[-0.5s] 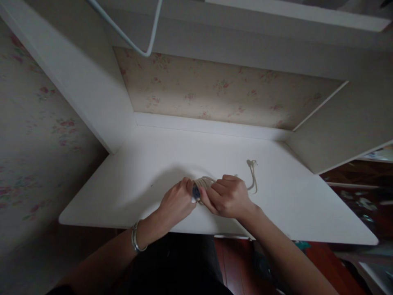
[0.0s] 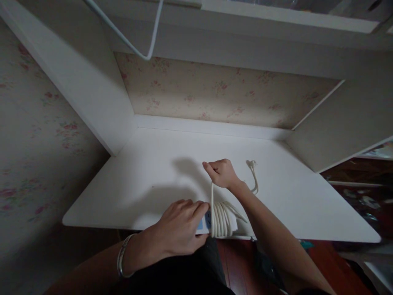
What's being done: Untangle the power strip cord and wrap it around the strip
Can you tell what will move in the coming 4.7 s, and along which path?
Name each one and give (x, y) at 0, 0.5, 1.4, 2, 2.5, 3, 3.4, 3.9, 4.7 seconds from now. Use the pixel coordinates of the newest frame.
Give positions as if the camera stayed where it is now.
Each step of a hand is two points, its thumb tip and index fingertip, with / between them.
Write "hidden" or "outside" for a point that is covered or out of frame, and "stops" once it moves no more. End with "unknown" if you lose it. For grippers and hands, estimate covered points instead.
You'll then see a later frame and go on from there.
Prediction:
white power strip with cord: (212, 221) (197, 182) (210, 216) (193, 173) (218, 232) (204, 192) (200, 187) (203, 212) (220, 231)
left hand: (203, 230)/(206, 215) (188, 191)/(189, 178) (194, 220)/(200, 205) (186, 180)/(186, 174) (199, 234)/(207, 219) (192, 203)/(193, 182) (193, 197)/(194, 180) (199, 214)/(201, 208) (211, 256)/(210, 223)

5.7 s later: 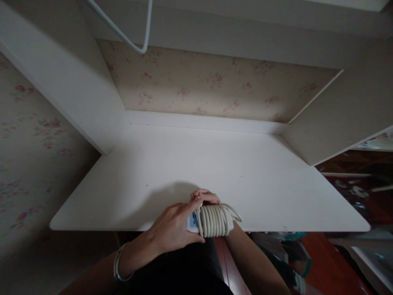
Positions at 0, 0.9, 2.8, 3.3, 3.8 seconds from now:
white power strip with cord: (209, 220) (202, 193) (254, 154) (256, 153) (257, 153)
left hand: (201, 241)/(203, 199) (197, 210)/(190, 179) (190, 175)/(193, 179) stops
right hand: (200, 200)/(196, 200) (208, 176)/(198, 179) (259, 149)/(259, 148) (259, 149)/(259, 152) (261, 150)/(259, 155)

